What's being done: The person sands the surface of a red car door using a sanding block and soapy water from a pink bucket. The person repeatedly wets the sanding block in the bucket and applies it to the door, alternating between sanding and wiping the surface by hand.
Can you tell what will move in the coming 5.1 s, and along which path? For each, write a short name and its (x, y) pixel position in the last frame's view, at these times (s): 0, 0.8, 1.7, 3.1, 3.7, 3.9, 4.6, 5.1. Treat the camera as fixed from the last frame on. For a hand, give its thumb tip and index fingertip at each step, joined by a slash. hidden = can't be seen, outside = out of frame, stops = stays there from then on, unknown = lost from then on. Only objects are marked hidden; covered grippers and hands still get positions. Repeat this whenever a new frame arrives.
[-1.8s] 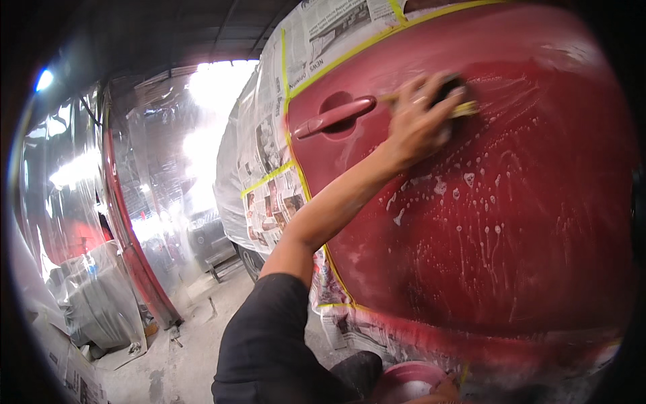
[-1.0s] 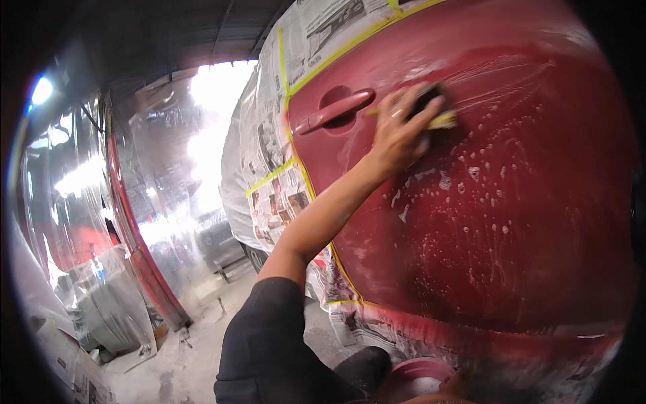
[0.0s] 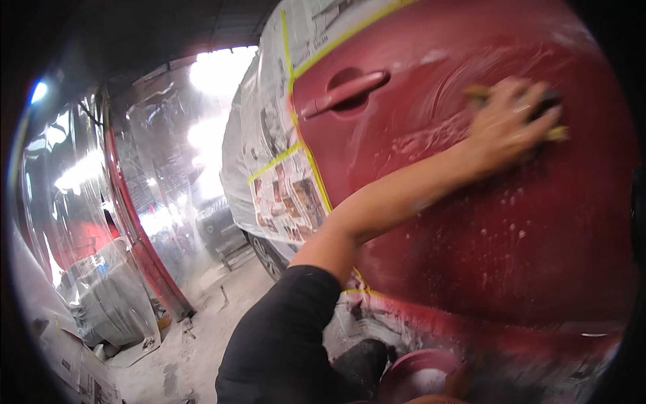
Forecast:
sanding block with sandpaper: (527, 111) (500, 194) (511, 157) hidden (519, 139) (548, 152) (520, 163) (577, 174)
pink bucket: (422, 379) (421, 386) (428, 384) (439, 385) (426, 384) stops
left hand: (520, 139)/(544, 115) (515, 212)/(533, 195) (510, 179)/(533, 159) unknown
right hand: (454, 371)/(462, 364) (456, 372)/(468, 360) (460, 374)/(471, 362) (470, 376)/(478, 370) (461, 374)/(468, 367) (462, 373)/(468, 367) (461, 373)/(465, 368) (461, 370)/(469, 363)

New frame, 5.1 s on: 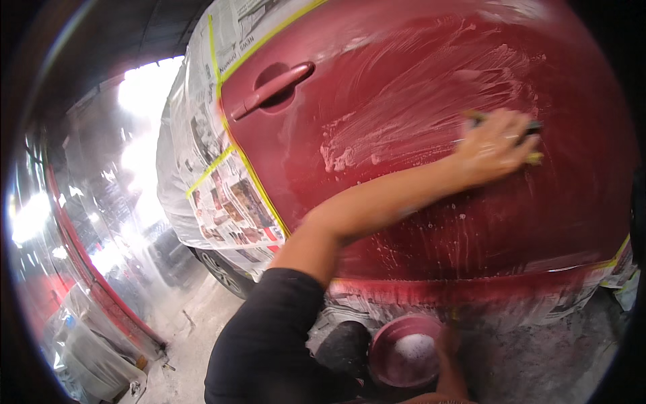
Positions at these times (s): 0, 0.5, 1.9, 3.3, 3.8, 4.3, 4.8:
sanding block with sandpaper: (513, 134) (517, 153) (448, 63) (486, 90) (483, 103) (493, 105) (530, 118)
left hand: (507, 158)/(522, 141) (515, 176)/(531, 159) (452, 88)/(465, 68) (492, 117)/(503, 95) (491, 134)/(506, 114) (505, 132)/(512, 114) (537, 145)/(535, 126)

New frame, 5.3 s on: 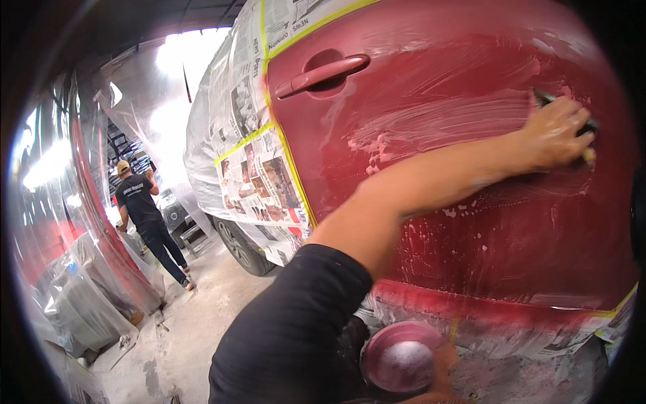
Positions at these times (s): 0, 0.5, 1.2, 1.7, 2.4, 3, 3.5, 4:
sanding block with sandpaper: (565, 121) (534, 65) (416, 110) (404, 263) (422, 364) hidden hidden (432, 383)
pink bucket: (404, 358) (406, 353) (415, 361) (411, 360) (407, 358) (413, 363) (425, 370) (438, 383)
left hand: (566, 147)/(580, 134) (528, 88)/(547, 70) (431, 124)/(435, 105) (396, 248)/(415, 233) (428, 351)/(432, 349) (412, 339)/(417, 325) (417, 347)/(420, 338) (420, 362)/(412, 357)
right hand: (437, 348)/(441, 348) (441, 344)/(445, 345) (447, 348)/(453, 344) (442, 350)/(447, 349) (434, 355)/(444, 346) (417, 372)/(421, 368) (413, 388)/(421, 386) (426, 387)/(428, 388)

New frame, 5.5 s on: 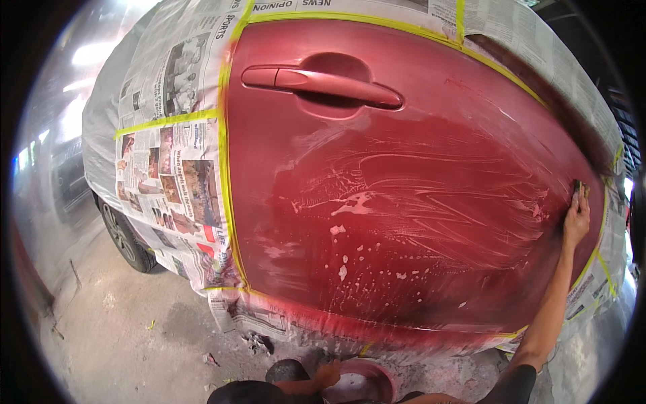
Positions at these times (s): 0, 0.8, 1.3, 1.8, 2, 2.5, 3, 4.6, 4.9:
sanding block with sandpaper: (579, 194) (540, 176) (555, 190) (526, 166) (450, 87) (411, 74) (453, 111) (538, 310) (548, 168)
left hand: (336, 369)/(335, 366) (332, 371)/(331, 368) (333, 368)/(333, 364) (337, 370)/(338, 366) (341, 371)/(343, 366) (343, 370)/(345, 364) (340, 365)/(339, 362) (465, 124)/(440, 80) (478, 229)/(483, 195)
right hand: (570, 184)/(572, 171) (537, 177)/(537, 162) (540, 184)/(540, 168) (519, 169)/(514, 150) (463, 105)/(452, 84) (424, 90)/(411, 73) (442, 110)/(428, 92) (528, 315)/(533, 300) (542, 179)/(543, 157)

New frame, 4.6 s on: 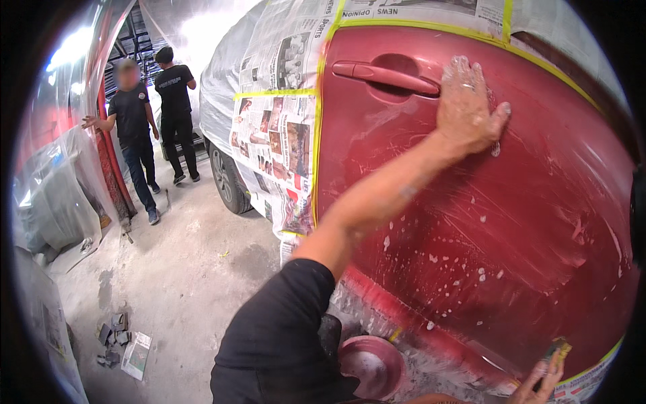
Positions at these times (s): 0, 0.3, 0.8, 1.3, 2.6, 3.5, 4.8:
sanding block with sandpaper: (553, 357) (596, 177) (443, 70) (500, 100) (442, 67) (589, 147) (572, 170)
left hand: (512, 120)/(486, 76) (519, 233)/(529, 198) (368, 351)/(375, 340) (368, 348)/(375, 342) (369, 347)/(375, 343) (368, 347)/(373, 343) (366, 340)/(369, 338)
right hand: (541, 356)/(554, 342) (590, 190)/(591, 164) (455, 85)/(441, 70) (503, 108)/(496, 85) (456, 80)/(441, 66) (581, 155)/(572, 126) (564, 166)/(556, 137)

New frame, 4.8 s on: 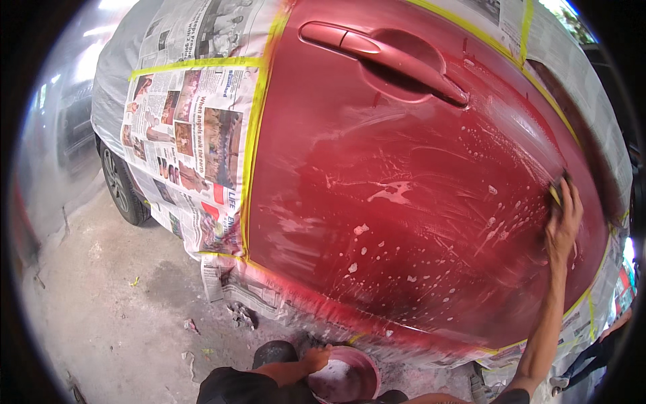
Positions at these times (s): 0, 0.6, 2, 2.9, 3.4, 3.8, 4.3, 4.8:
sanding block with sandpaper: (560, 194) (490, 92) (591, 224) (577, 221) (575, 234) (510, 185) (527, 198) (471, 140)
right hand: (550, 187)/(552, 163) (499, 119)/(489, 90) (577, 205)/(579, 188) (561, 210)/(563, 194) (562, 224)/(566, 208) (512, 199)/(511, 180) (523, 190)/(516, 168) (489, 153)/(465, 130)

